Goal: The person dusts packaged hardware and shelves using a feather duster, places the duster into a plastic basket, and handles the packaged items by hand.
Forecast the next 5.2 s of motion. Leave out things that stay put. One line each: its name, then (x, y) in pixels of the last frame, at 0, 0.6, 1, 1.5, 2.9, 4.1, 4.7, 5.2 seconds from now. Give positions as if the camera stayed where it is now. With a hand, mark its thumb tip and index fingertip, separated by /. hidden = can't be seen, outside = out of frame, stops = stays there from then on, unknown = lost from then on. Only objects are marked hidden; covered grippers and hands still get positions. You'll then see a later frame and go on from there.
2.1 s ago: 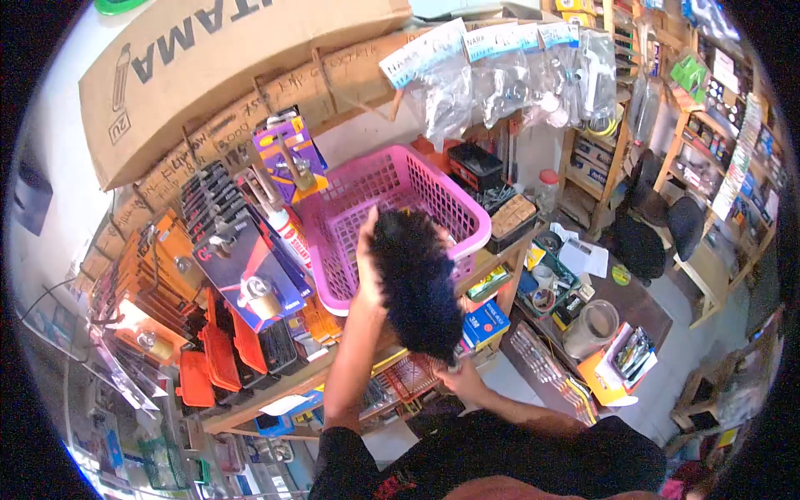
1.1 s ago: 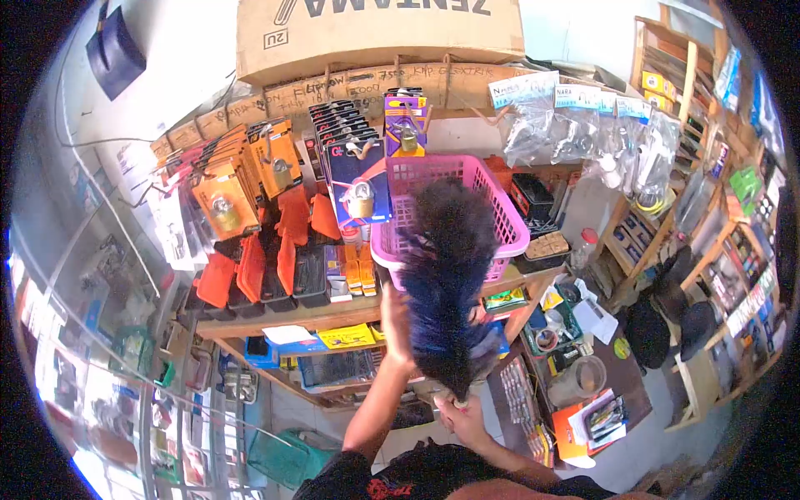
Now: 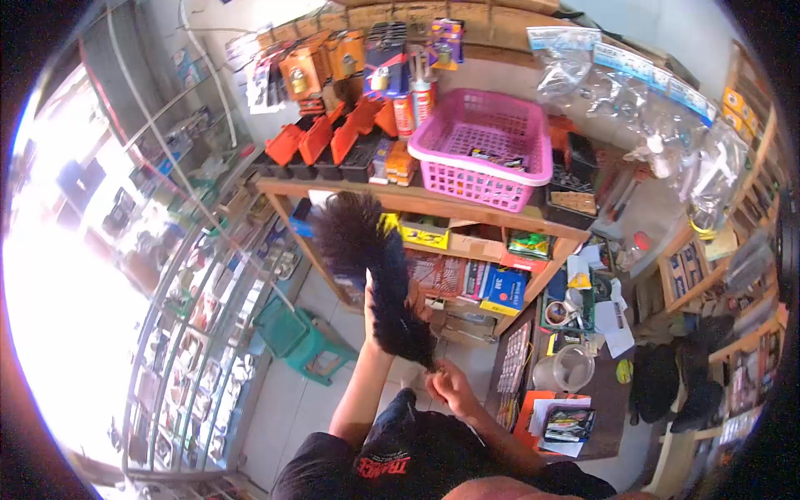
black feather duster: (378, 278) (363, 305) (369, 297) (317, 223) (307, 281) (395, 224) (347, 298) (332, 315)
purple padlock pack: hidden hidden hidden (331, 283) (209, 274) hidden hidden hidden
left hand: (370, 273)/(401, 289) (330, 297)/(388, 302) (284, 246)/(318, 231) (302, 262)/(330, 258) (182, 278)/(200, 247) (391, 246)/(407, 238) (290, 296)/(307, 278) (281, 306)/(294, 282)
right hand: (434, 377)/(426, 370) (408, 408)/(391, 403) (447, 382)/(430, 384) (369, 299)/(362, 299) (388, 318)/(386, 315) (467, 295)/(461, 296) (428, 317)/(432, 332) (417, 319)/(416, 328)

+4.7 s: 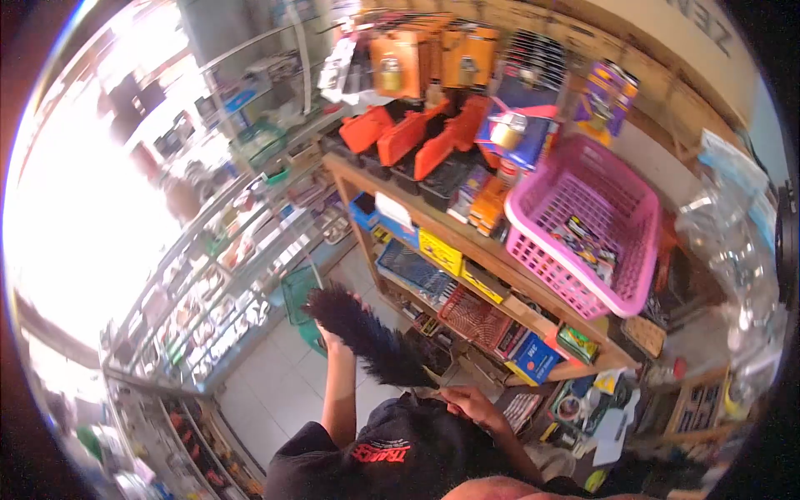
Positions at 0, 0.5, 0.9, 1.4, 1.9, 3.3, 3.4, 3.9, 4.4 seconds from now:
black feather duster: (372, 340) (356, 343) (385, 326) (389, 331) (406, 305) (420, 324) (489, 284) (625, 258) (622, 253)
purple padlock pack: hidden hidden hidden hidden (329, 307) (364, 315) (370, 320) (399, 306) (455, 302)
left hand: (316, 304)/(340, 293) (302, 316)/(324, 299) (311, 295)/(338, 276) (329, 289)/(340, 276) (310, 296)/(323, 287) (352, 305)/(364, 299) (354, 305)/(362, 307) (389, 301)/(394, 291) (442, 287)/(456, 284)
right hand: (446, 390)/(443, 404) (435, 383)/(430, 389) (453, 388)/(449, 396) (460, 387)/(454, 395) (468, 385)/(464, 399) (497, 394)/(490, 401) (537, 394)/(524, 389) (638, 332)/(639, 301) (531, 355)/(550, 317)

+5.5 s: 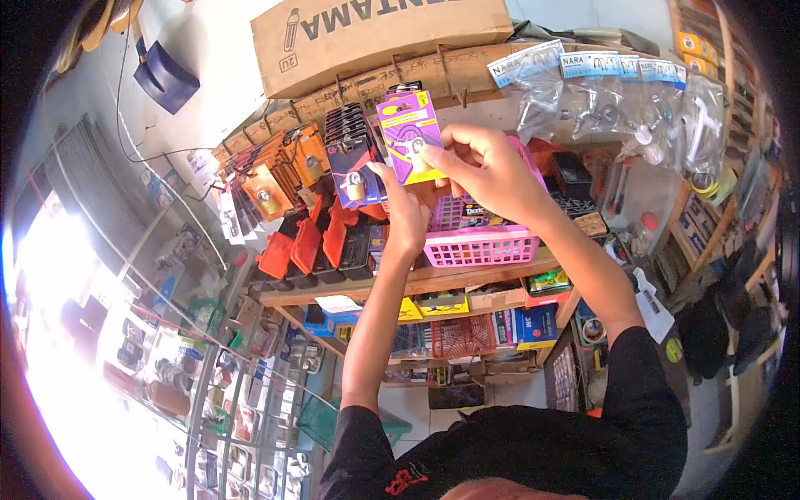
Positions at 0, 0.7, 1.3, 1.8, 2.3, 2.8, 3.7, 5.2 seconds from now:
black feather duster: (505, 196) (505, 196) (505, 196) (505, 196) (505, 196) (505, 196) (505, 196) (457, 239)
purple padlock pack: (411, 137) (413, 151) (406, 119) (412, 121) stops
purple padlock pack: hidden hidden hidden hidden (453, 212) (449, 217) (431, 201) hidden
left hand: (371, 159)/(434, 143) (437, 197)/(450, 184) (447, 213)/(448, 205) (441, 218)/(440, 215) (432, 193)/(432, 190) (432, 191)/(436, 192) (415, 180)/(421, 173) (409, 173)/(449, 171)
right hand: (427, 153)/(435, 169) (424, 162)/(427, 174) (412, 130)/(420, 151) (434, 199)/(454, 212) (460, 239)/(469, 239) (459, 215)/(462, 216) (432, 184)/(437, 191) (494, 316)/(489, 316)

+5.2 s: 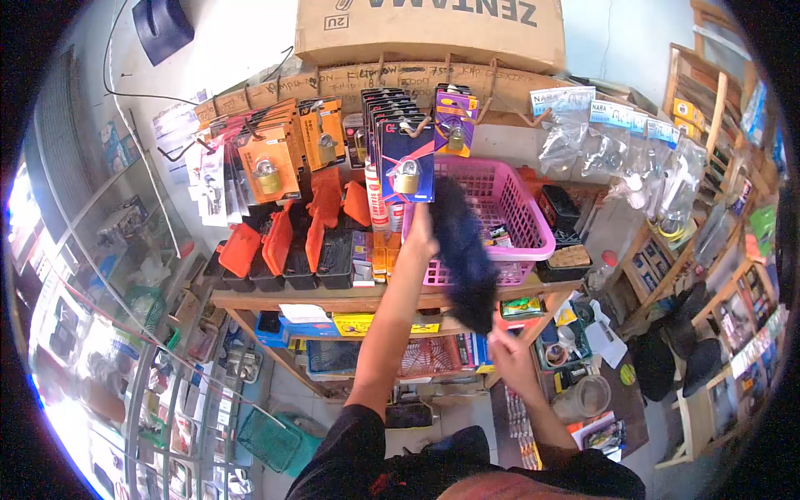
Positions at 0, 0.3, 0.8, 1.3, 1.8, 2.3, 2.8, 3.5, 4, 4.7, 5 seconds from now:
black feather duster: (462, 256) (458, 255) (478, 258) (494, 258) (478, 267) (472, 288) (475, 285) (488, 270) (503, 272) (483, 271) (500, 267)
left hand: (425, 180)/(465, 185) (426, 180)/(463, 183) (436, 182)/(472, 185) (451, 180)/(490, 185) (459, 183)/(497, 192) (455, 180)/(492, 192) (465, 183)/(502, 201) (464, 181)/(498, 198) stops
right hand: (495, 336)/(487, 337) (488, 332)/(482, 330) (497, 341)/(492, 330) (509, 343)/(505, 335) (484, 350)/(480, 344) (469, 366)/(467, 361) (480, 364)/(479, 357) (503, 360)/(505, 350) stops

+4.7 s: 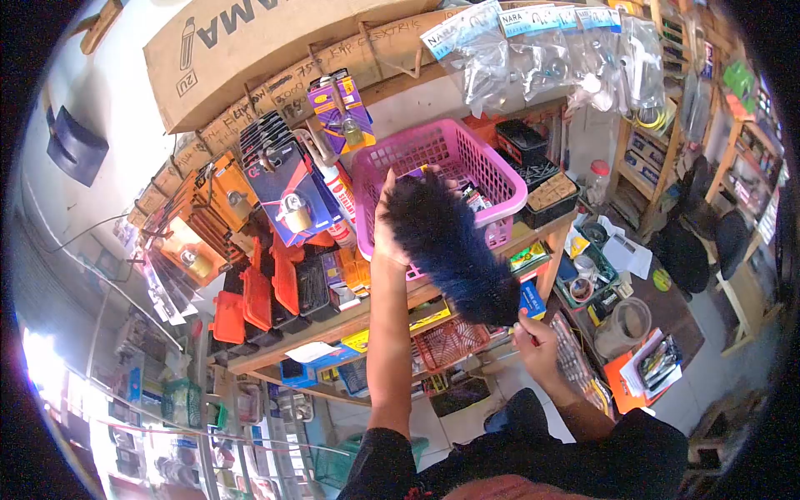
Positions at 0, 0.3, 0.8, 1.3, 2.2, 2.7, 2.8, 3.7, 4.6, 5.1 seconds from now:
black feather duster: (452, 252) (472, 239) (464, 251) (463, 273) (436, 281) (437, 284) (439, 268) (432, 263) (464, 265) (440, 267)
right hand: (519, 326)/(516, 316) (518, 326)/(518, 313) (496, 334)/(493, 330) (483, 351)/(479, 356) (465, 364)/(462, 372) (466, 365)/(469, 374) (477, 356)/(476, 361) (492, 343)/(482, 333) (506, 349)/(504, 329) (503, 345)/(496, 326)

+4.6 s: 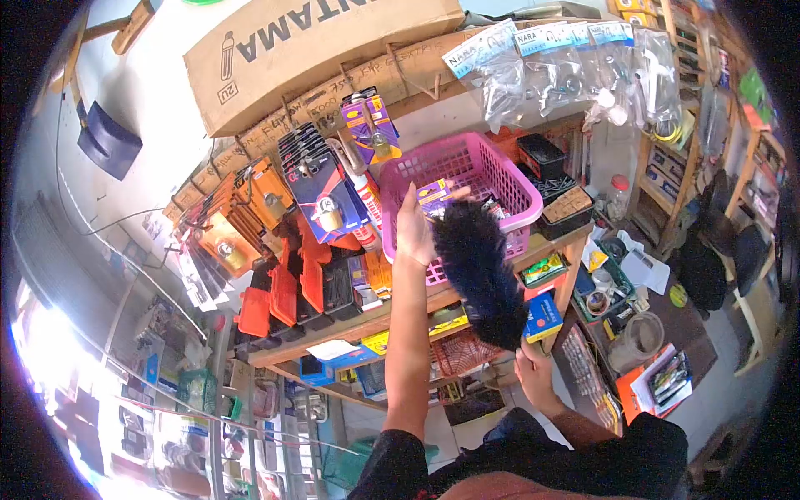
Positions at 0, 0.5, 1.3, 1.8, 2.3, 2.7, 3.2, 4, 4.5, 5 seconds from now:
black feather duster: (481, 272) (459, 273) (465, 251) (458, 244) (476, 242) (511, 219) (473, 230) (451, 254) (467, 239) (453, 252)
purple padlock pack: (435, 199) (435, 196) hidden hidden hidden (429, 208) (419, 212) (421, 214) (422, 216) hidden
left hand: (416, 183)/(454, 183) (420, 186)/(456, 184) (412, 188)/(452, 177) (415, 186)/(448, 175) (411, 189)/(443, 178) (412, 184)/(427, 181) (386, 184)/(433, 168) (400, 192)/(435, 179) (402, 187)/(434, 175) (396, 192)/(428, 183)
right hand: (518, 355)/(517, 335) (514, 349)/(509, 331) (523, 320)/(520, 301) (519, 311)/(514, 296) (524, 316)/(517, 315) (542, 312)/(544, 325) (518, 309)/(518, 325) (505, 327)/(500, 329) (512, 323)/(505, 325) (512, 327)/(503, 310)

